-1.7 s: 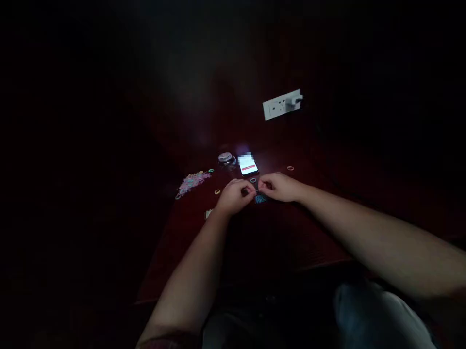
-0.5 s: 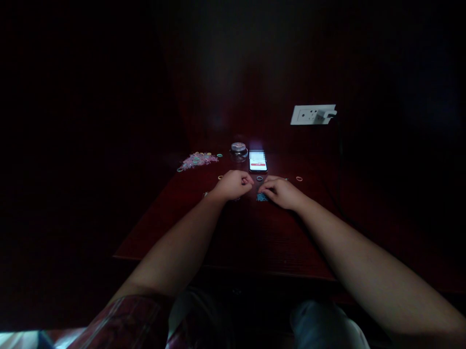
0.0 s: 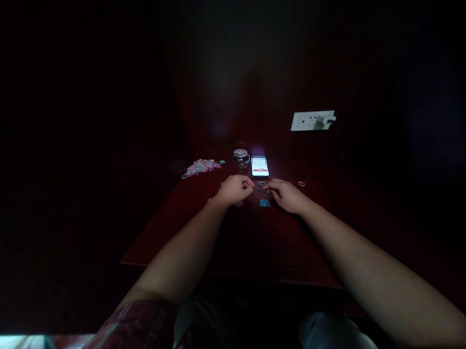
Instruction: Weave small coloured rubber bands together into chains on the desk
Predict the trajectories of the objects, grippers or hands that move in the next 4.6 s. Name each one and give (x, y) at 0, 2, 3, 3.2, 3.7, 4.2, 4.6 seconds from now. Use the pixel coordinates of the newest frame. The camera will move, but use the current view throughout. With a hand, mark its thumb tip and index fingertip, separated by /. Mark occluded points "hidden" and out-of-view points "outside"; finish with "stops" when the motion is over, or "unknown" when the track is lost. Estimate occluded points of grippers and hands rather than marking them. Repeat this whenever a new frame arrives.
left hand: (251, 189)/(255, 188) (199, 178)/(197, 175) (259, 188)/(259, 180) (260, 189)/(261, 181) (261, 189)/(264, 187) (260, 188)/(261, 189) (260, 188)/(260, 190)

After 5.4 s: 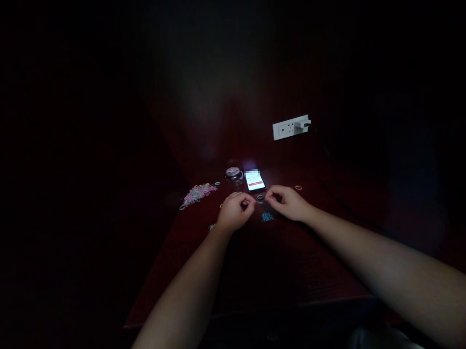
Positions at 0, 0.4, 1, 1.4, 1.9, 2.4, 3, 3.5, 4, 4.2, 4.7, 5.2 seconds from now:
small purple rubber band: (260, 202) (261, 204) (260, 204) (259, 205) (245, 216) (239, 219) (240, 218) hidden hidden hidden hidden hidden
left hand: (253, 203)/(255, 204) (256, 204)/(258, 206) (254, 205)/(255, 206) (252, 205)/(253, 207) (239, 217)/(242, 216) (236, 219)/(239, 218) (236, 220)/(240, 218) (235, 222)/(242, 215) (246, 233)/(245, 217) (246, 233)/(244, 217) (246, 229)/(244, 218) (228, 198)/(228, 198)

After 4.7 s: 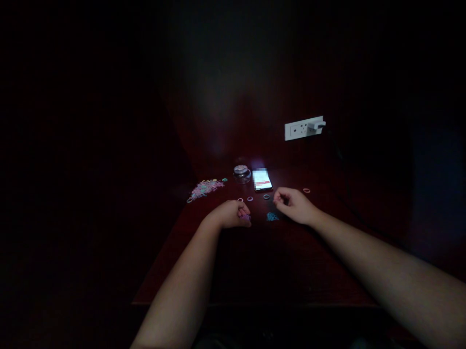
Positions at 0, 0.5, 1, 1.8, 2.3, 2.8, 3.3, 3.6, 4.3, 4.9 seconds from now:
small light blue rubber band: hidden hidden hidden hidden (265, 189) (270, 198) (269, 198) stops
left hand: (250, 227)/(249, 216) (235, 195)/(234, 195) (216, 196)/(209, 193) (206, 197)/(205, 196) (263, 191)/(260, 184) (268, 200)/(266, 194) stops

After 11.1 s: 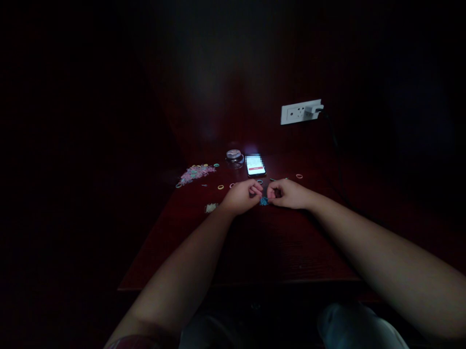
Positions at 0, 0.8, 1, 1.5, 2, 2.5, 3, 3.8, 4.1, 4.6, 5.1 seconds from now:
small pink rubber band: (205, 185) (205, 185) (205, 185) (205, 185) hidden hidden hidden (263, 186) stops
left hand: (259, 197)/(263, 192) (261, 201)/(265, 199) (262, 201)/(265, 198) (255, 196)/(261, 195) (224, 176)/(227, 174) (218, 185)/(212, 184) (218, 186)/(211, 187) (259, 189)/(261, 186) (262, 191)/(260, 180) stops
right hand: (271, 203)/(270, 202) (271, 202)/(269, 201) (271, 202)/(269, 201) (273, 200)/(270, 200) (271, 199)/(269, 199) (271, 199)/(270, 200) (271, 199)/(268, 200) (264, 192)/(265, 192) stops

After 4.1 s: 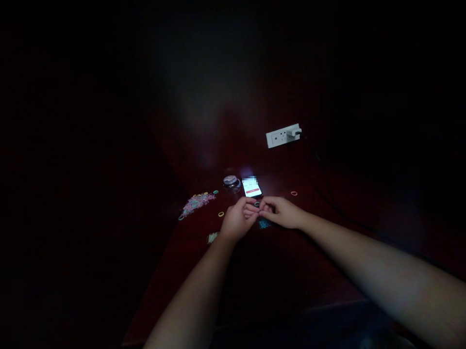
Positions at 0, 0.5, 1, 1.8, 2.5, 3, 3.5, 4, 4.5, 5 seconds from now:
left hand: (260, 214)/(256, 204) (260, 217)/(258, 204) (260, 215)/(258, 206) (259, 212)/(258, 209) (259, 212)/(260, 211) stops

